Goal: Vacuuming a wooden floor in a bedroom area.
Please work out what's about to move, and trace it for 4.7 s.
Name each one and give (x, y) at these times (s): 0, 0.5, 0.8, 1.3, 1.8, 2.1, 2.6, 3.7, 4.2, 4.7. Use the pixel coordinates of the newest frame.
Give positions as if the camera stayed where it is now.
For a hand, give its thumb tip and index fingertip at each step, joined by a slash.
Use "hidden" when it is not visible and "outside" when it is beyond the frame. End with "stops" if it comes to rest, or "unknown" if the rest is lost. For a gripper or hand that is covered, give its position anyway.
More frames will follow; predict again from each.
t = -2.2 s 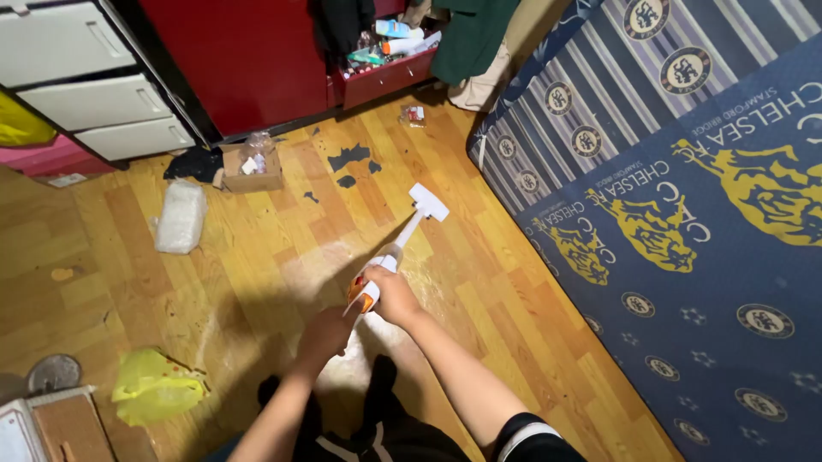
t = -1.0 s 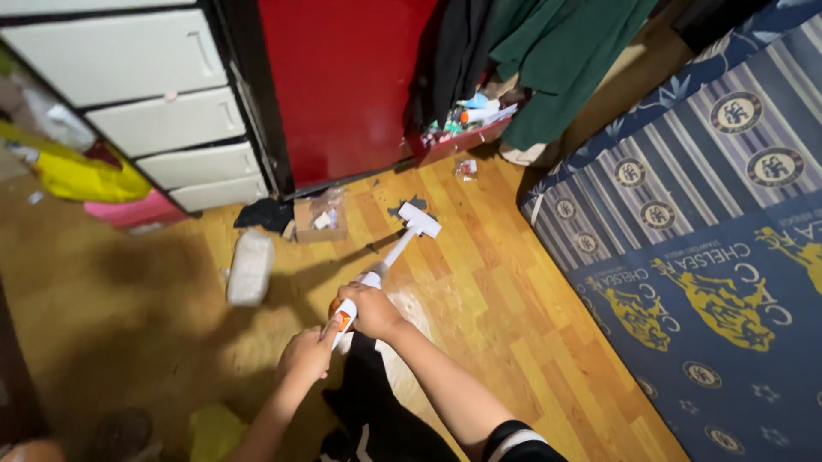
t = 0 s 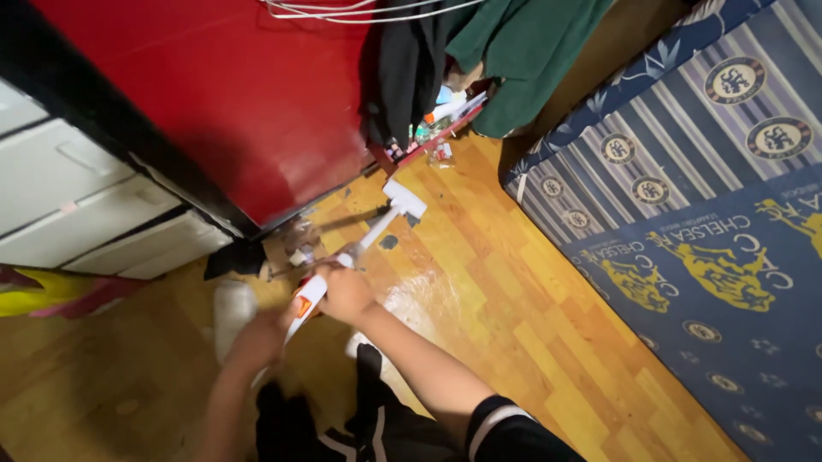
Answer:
white and orange stick vacuum: (343, 259) (257, 304) (209, 328) (238, 318) (292, 308) (339, 277) (338, 265) (287, 294) (333, 238) (348, 256)
left hand: (296, 305)/(288, 335) (192, 350)/(187, 388) (131, 378)/(122, 418) (177, 365)/(175, 398) (231, 355)/(237, 376) (297, 323)/(297, 347) (293, 303)/(294, 327) (250, 348)/(255, 375) (316, 285)/(318, 302) (295, 291)/(297, 313)
right hand: (315, 292)/(314, 277) (221, 341)/(227, 324) (162, 372)/(168, 353) (206, 362)/(206, 343) (251, 355)/(249, 333) (315, 316)/(318, 291) (302, 306)/(304, 283) (258, 345)/(261, 319) (318, 271)/(317, 262) (319, 291)/(324, 277)

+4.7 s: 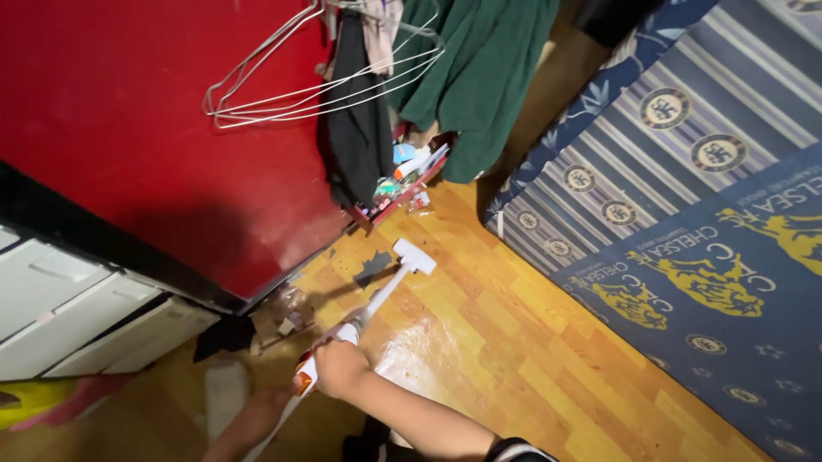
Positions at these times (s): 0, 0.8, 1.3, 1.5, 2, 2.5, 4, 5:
white and orange stick vacuum: (345, 334) (470, 273) (457, 260) (460, 256) (483, 244) (504, 202) (465, 306) (460, 299)
dark green garment: (485, 80) (485, 80) (485, 80) (485, 80) outside (451, 34) (458, 108) (458, 108)
left hand: (296, 381)/(301, 403) (466, 295)/(455, 326) (457, 292)/(442, 313) (462, 275)/(436, 290) (497, 157)/(488, 161) (496, 120)/(489, 107) (511, 200)/(512, 193) (520, 232)/(524, 230)
right hand: (321, 378)/(324, 361) (465, 302)/(454, 302) (467, 290)/(457, 288) (475, 288)/(467, 283) (504, 277)/(494, 272) (512, 232)/(503, 233) (466, 363)/(461, 356) (439, 343)/(432, 340)

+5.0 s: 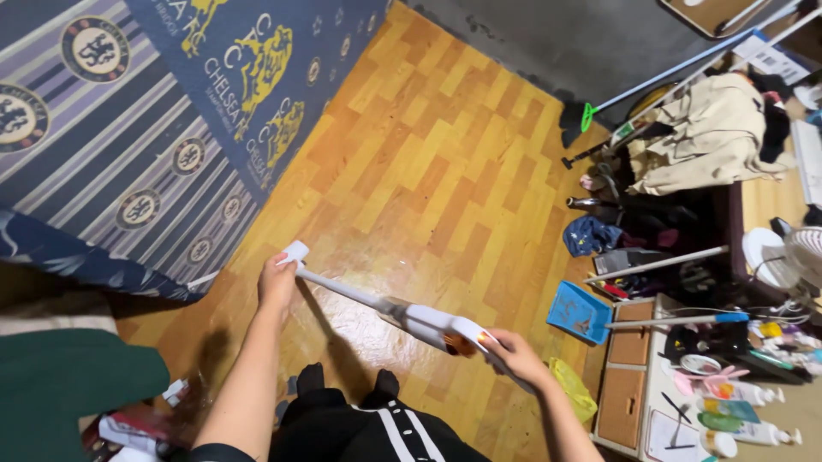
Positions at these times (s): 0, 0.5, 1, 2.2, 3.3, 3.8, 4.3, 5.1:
white and orange stick vacuum: (421, 322) (367, 283) (434, 310) (288, 229) (286, 133) (318, 221) (329, 239) (350, 158)
left hand: (296, 260)/(287, 252) (293, 259)/(288, 251) (300, 261)/(302, 256) (290, 250)/(291, 243) (276, 141)/(289, 151) (337, 250)/(343, 250) (343, 271)/(344, 280) (355, 186)/(360, 191)
right hand: (482, 338)/(473, 342) (406, 304)/(400, 303) (495, 329)/(486, 329) (292, 258)/(277, 261) (284, 135)/(276, 148) (339, 257)/(323, 275) (343, 278)/(334, 280) (356, 187)/(347, 189)

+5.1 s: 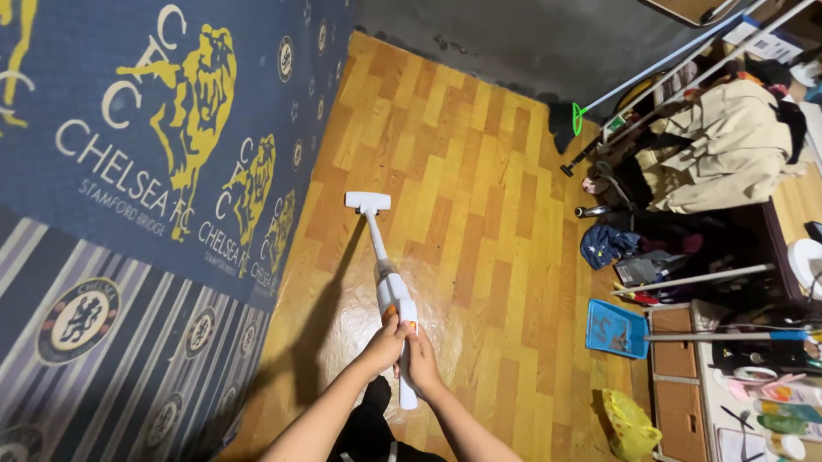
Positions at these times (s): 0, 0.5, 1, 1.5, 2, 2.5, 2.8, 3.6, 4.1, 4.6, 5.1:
white and orange stick vacuum: (392, 290) (399, 239) (402, 210) (394, 183) (391, 177) (396, 216) (398, 226) (380, 170) (383, 176) (376, 134) (371, 77)
left hand: (407, 324)/(409, 322) (414, 267)/(414, 266) (416, 236)/(414, 237) (409, 205)/(411, 209) (411, 201)/(409, 202) (420, 239)/(422, 244) (422, 252)/(419, 261) (396, 198)/(391, 195) (406, 205)/(400, 205) (394, 157)/(387, 156) (373, 97)/(372, 94)
right hand: (411, 329)/(398, 328) (419, 272)/(407, 271) (421, 239)/(410, 238) (413, 213)/(401, 216) (415, 201)/(402, 202) (426, 246)/(413, 253) (427, 256)/(414, 263) (398, 192)/(387, 198) (410, 206)/(398, 211) (396, 160)/(384, 169) (379, 99)/(372, 98)

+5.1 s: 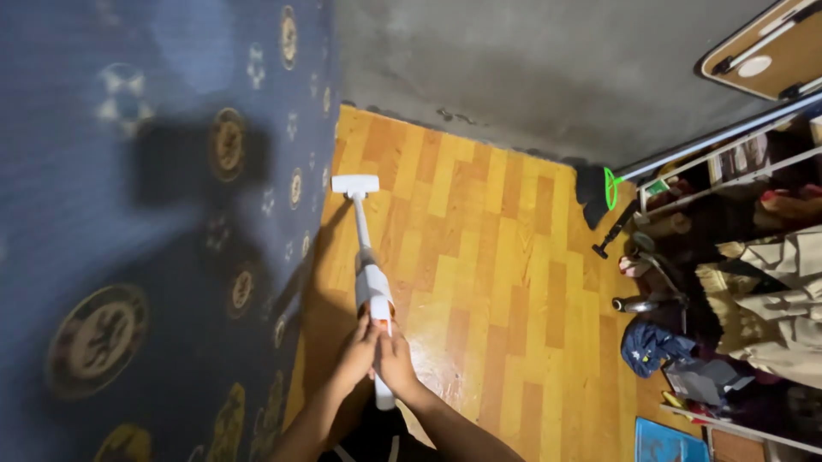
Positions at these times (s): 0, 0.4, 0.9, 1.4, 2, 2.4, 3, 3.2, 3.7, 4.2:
white and orange stick vacuum: (371, 284) (358, 280) (373, 279) (376, 222) (363, 176) (404, 213) (500, 401) (502, 429) (503, 324) (518, 232)
left hand: (375, 318)/(374, 301) (349, 324)/(350, 314) (361, 312)/(363, 299) (371, 249)/(376, 245) (355, 198)/(360, 199) (409, 241)/(412, 237) outside outside (513, 363)/(508, 360) (518, 272)/(517, 272)
right hand: (384, 329)/(373, 319) (356, 332)/(346, 328) (370, 323)/(361, 320) (378, 255)/(368, 260) (364, 202)/(356, 204) (415, 242)/(409, 243) outside outside (517, 371)/(501, 368) (537, 265)/(521, 266)

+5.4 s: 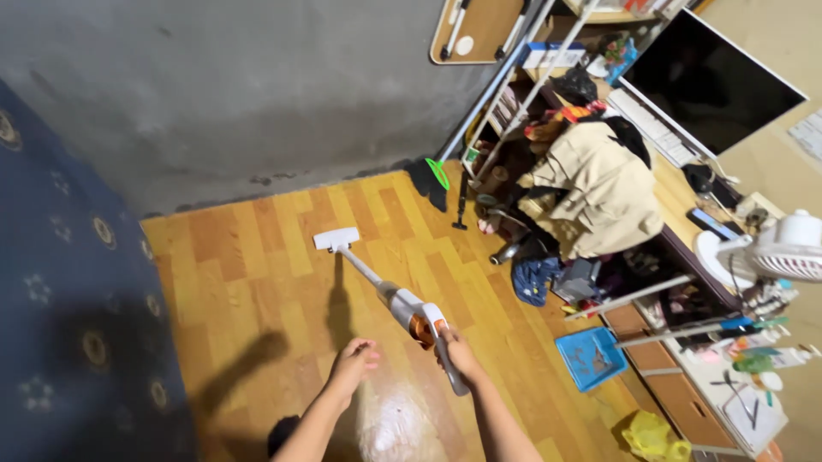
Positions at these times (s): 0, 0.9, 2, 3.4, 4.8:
white and orange stick vacuum: (405, 305) (458, 386) (400, 226) (520, 339) (455, 195)
left hand: (371, 344)/(376, 344) (378, 346)/(383, 343) (346, 230)/(350, 231) (433, 280)/(437, 279) (388, 205)/(391, 206)
right hand: (441, 320)/(431, 332) (499, 413)/(489, 426) (427, 240)/(419, 251) (567, 361)/(558, 371) (483, 209)/(476, 221)

